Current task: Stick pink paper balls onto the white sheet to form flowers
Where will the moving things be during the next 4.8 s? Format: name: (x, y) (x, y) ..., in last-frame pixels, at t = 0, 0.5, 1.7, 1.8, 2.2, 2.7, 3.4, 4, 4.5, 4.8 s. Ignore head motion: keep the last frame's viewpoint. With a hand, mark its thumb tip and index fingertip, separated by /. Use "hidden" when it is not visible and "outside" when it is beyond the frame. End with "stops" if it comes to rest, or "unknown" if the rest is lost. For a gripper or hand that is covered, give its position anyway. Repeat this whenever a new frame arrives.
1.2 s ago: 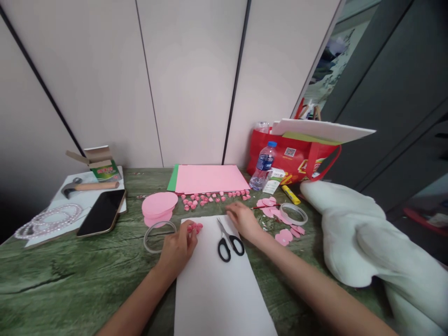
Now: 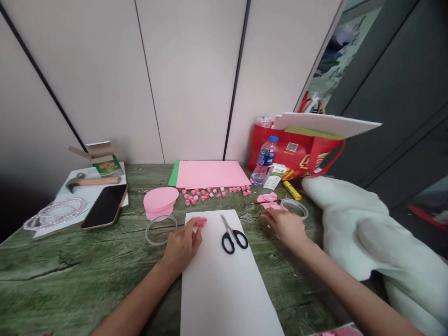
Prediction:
pink paper ball: hidden hidden hidden hidden hidden hidden hidden (230, 191) (222, 190) (218, 197)
left hand: (198, 229)/(199, 221) (195, 226)/(194, 220) (192, 223)/(192, 209) stops
right hand: (264, 215)/(265, 219) (265, 225)/(253, 220) (242, 188)/(239, 186) (239, 189)/(238, 186) (242, 188)/(241, 187) (246, 196)/(244, 195) (235, 192)/(235, 193) (233, 189)/(233, 190) (223, 190)/(224, 191) (222, 199)/(219, 202)

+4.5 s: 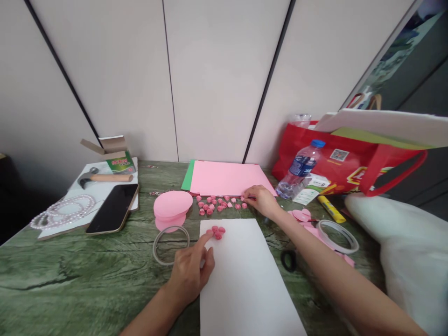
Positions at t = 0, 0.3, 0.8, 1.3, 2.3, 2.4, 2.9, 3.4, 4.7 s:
pink paper ball: (243, 199) (242, 212) (240, 238) (229, 236) (226, 236) stops
right hand: (245, 199)/(245, 200) (248, 216)/(244, 218) (244, 242)/(240, 244) (232, 240)/(229, 243) (228, 241)/(222, 239) (230, 242)/(223, 238) (229, 240)/(222, 240) (230, 242)/(221, 239) (229, 203)/(226, 202)

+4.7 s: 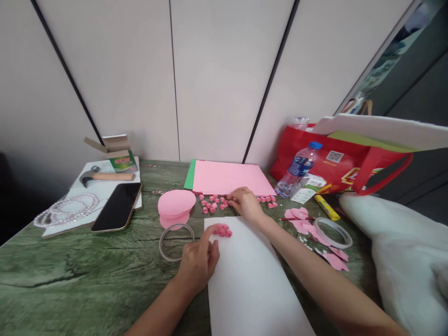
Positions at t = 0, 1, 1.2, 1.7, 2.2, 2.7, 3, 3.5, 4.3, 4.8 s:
pink paper ball: hidden hidden (208, 205) (208, 205) (227, 233) (229, 236) (226, 237) (225, 238) (224, 236) hidden
left hand: (217, 243)/(220, 226) (216, 242)/(219, 226) (216, 242)/(219, 226) (216, 242)/(219, 226) (215, 240)/(216, 224) (215, 241)/(216, 223) (218, 242)/(219, 222) (220, 241)/(222, 220) (210, 234)/(207, 219) (204, 230)/(201, 218)
right hand: (231, 201)/(228, 201) (211, 198)/(208, 199) (210, 205)/(209, 205) (208, 203)/(211, 208) (229, 234)/(229, 236) (230, 244)/(227, 243) (227, 243)/(223, 240) (225, 243)/(222, 238) (228, 242)/(223, 241) (215, 237)/(219, 239)

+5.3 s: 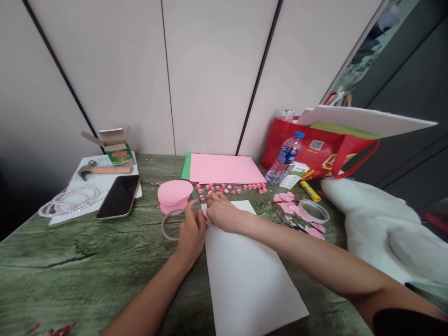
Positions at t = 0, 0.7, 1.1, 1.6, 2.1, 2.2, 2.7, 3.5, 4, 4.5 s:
right hand: (211, 215)/(211, 219) (212, 220)/(211, 221) (211, 221)/(209, 220) (209, 218)/(207, 217) (268, 191)/(264, 191) (281, 192)/(275, 192) (253, 180)/(245, 179) (241, 189)/(238, 190) (223, 227)/(221, 224) (221, 220)/(220, 223)

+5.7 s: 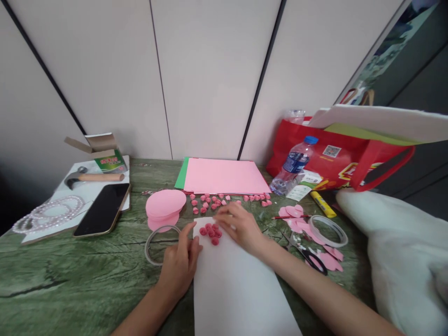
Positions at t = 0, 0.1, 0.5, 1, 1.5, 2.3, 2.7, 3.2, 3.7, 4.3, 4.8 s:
pink paper ball: hidden hidden hidden hidden hidden (206, 203) (205, 242) stops
right hand: (218, 222)/(212, 220) (216, 208)/(208, 207) (207, 205)/(201, 208) (201, 200)/(203, 203) (205, 204)/(202, 208) (205, 208)/(205, 208) (207, 244)/(206, 246) (207, 246)/(207, 249) (206, 247)/(205, 244) (211, 231)/(211, 231) (234, 189)/(233, 190)

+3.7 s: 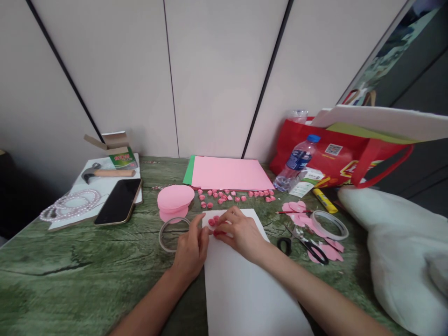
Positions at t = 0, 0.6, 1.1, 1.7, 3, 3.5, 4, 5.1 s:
pink paper ball: hidden hidden hidden hidden (226, 191) (225, 186) (211, 221) (211, 226)
left hand: (207, 229)/(206, 215) (206, 228)/(207, 216) (201, 224)/(205, 220) (204, 224)/(203, 216) (205, 225)/(202, 215) (202, 224)/(201, 214) (200, 222)/(199, 211) (204, 224)/(201, 210)
right hand: (215, 235)/(213, 233) (220, 221)/(220, 221) (240, 184)/(239, 185) (232, 191)/(232, 191) (227, 190)/(226, 191) (228, 186)/(227, 187) (217, 223)/(216, 226) (215, 229)/(215, 234)

